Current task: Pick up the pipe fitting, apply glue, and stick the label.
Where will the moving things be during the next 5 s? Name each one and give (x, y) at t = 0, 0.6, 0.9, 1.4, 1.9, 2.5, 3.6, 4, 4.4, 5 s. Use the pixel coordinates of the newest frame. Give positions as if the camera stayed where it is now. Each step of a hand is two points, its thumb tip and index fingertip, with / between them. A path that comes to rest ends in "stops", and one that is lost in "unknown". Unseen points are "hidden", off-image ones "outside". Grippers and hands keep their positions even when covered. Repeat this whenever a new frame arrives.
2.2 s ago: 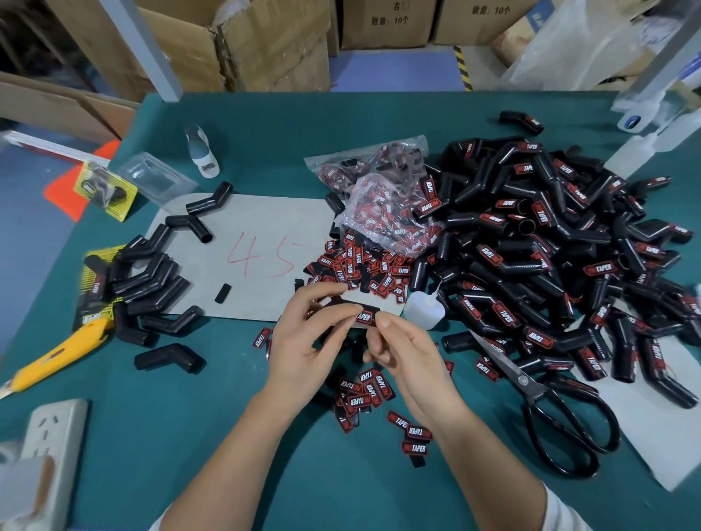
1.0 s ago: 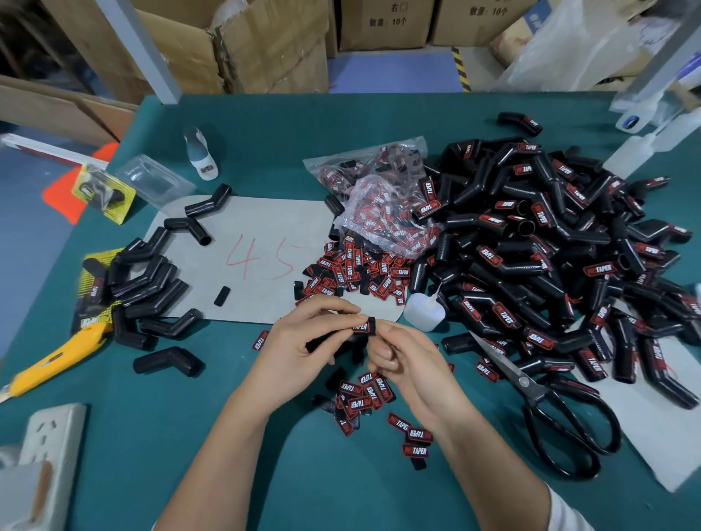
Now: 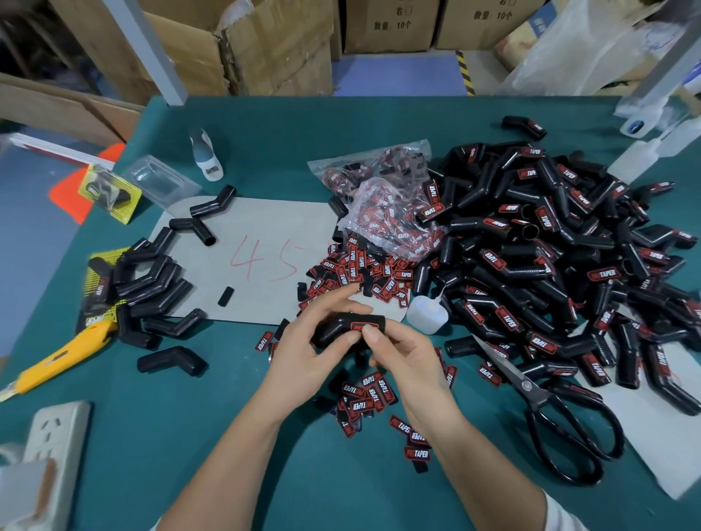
black angled pipe fitting with label: (342, 323) (344, 326) (341, 326) (343, 326) (353, 333) (366, 334) hidden hidden hidden hidden
red and black TAPER label: (365, 326) (367, 332) (365, 333) (364, 333) (364, 334) (380, 339) hidden hidden hidden hidden
bunch of black angled pipe fittings: (158, 294) (158, 294) (158, 294) (158, 294) (158, 294) (158, 294) (158, 294) (142, 289) (172, 280) (248, 310)
left hand: (356, 329)/(356, 284) (354, 327)/(359, 294) (348, 323)/(362, 305) (360, 328)/(371, 314) (345, 329)/(365, 304) (354, 333)/(353, 286) (236, 293)/(246, 274) (210, 293)/(194, 282) (203, 278)/(181, 261) (179, 235)/(162, 220)
right hand: (367, 332)/(351, 326) (376, 321)/(370, 353) (380, 320)/(384, 359) (379, 316)/(363, 354) (376, 324)/(389, 369) (393, 345)/(406, 320) (460, 331)/(449, 276) (429, 326)/(433, 298) stops

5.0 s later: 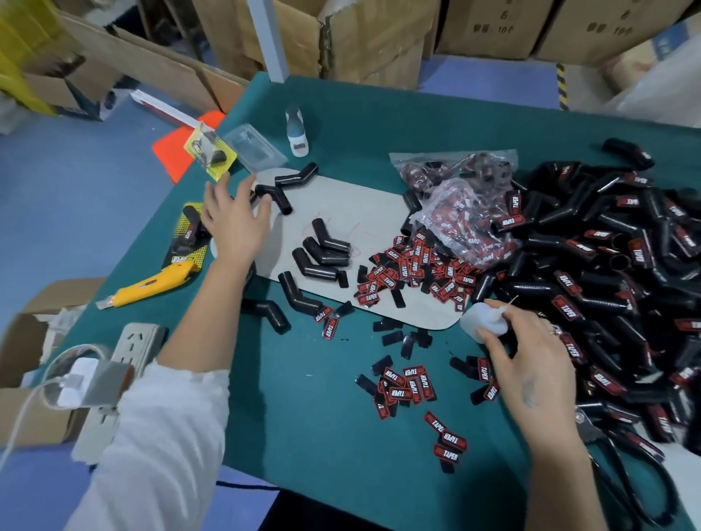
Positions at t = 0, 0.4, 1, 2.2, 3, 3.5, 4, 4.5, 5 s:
white glue bottle: (483, 322) (486, 321) (489, 317) (495, 320) (542, 314) (536, 323) (527, 332) (517, 320) (528, 320)
plain black angled pipe fitting: hidden hidden (324, 226) (418, 296) (414, 289) (413, 288) (414, 289) (405, 277) (397, 274)
small bunch of black angled pipe fittings: (269, 194) (303, 192) (329, 244) (353, 254) stops
left hand: (264, 199)/(251, 182) (320, 199)/(314, 183) (316, 232)/(327, 210) (410, 299)/(408, 284) (414, 305)/(415, 263) (408, 300)/(412, 266) (413, 301)/(416, 269) (405, 292)/(410, 290) (394, 286)/(401, 286)
right hand: (486, 335)/(495, 311) (489, 337)/(497, 313) (487, 326)/(486, 305) (483, 319)/(476, 300) (526, 318)/(534, 306) (511, 328)/(530, 307) (503, 335)/(524, 313) (496, 324)/(504, 312) (505, 325)/(514, 310)

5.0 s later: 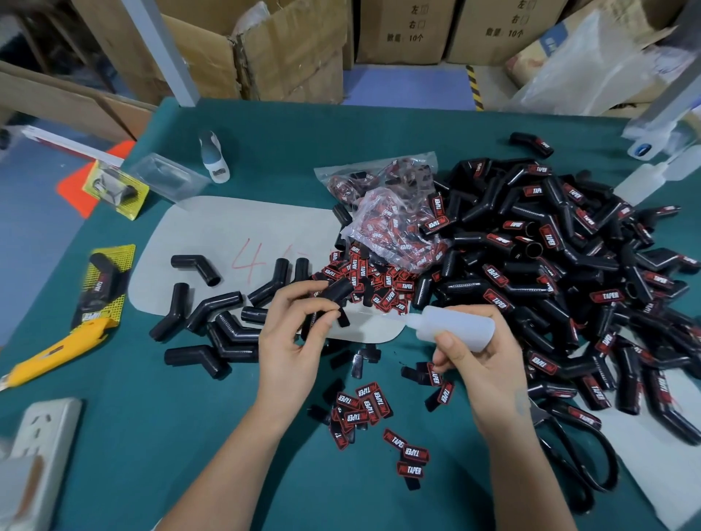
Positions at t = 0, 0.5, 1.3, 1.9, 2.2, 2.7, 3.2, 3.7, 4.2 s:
plain black angled pipe fitting: (330, 297) (336, 299) (334, 312) (344, 304) stops
left hand: (329, 310)/(336, 309) (323, 307)/(337, 295) (315, 305)/(317, 312) (327, 308)/(336, 289) (329, 308)/(338, 290) stops

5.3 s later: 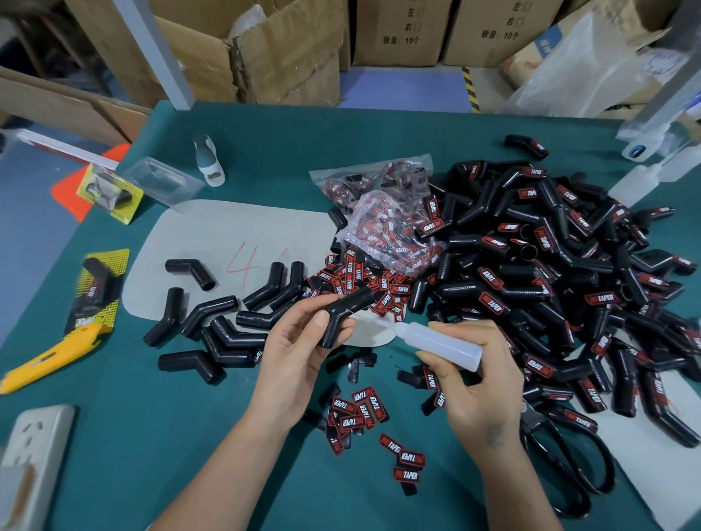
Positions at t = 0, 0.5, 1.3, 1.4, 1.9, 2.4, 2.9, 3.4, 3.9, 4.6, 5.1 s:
white glue bottle: (441, 345) (442, 345) (440, 346) (444, 345) (440, 346) (445, 344) (450, 343) (457, 340) stops
right hand: (430, 350)/(441, 329) (430, 349)/(442, 326) (429, 351)/(440, 326) (431, 350)/(442, 327) (429, 351)/(439, 328) (433, 349)/(444, 328) (436, 348)/(445, 329) (444, 344)/(453, 327) stops

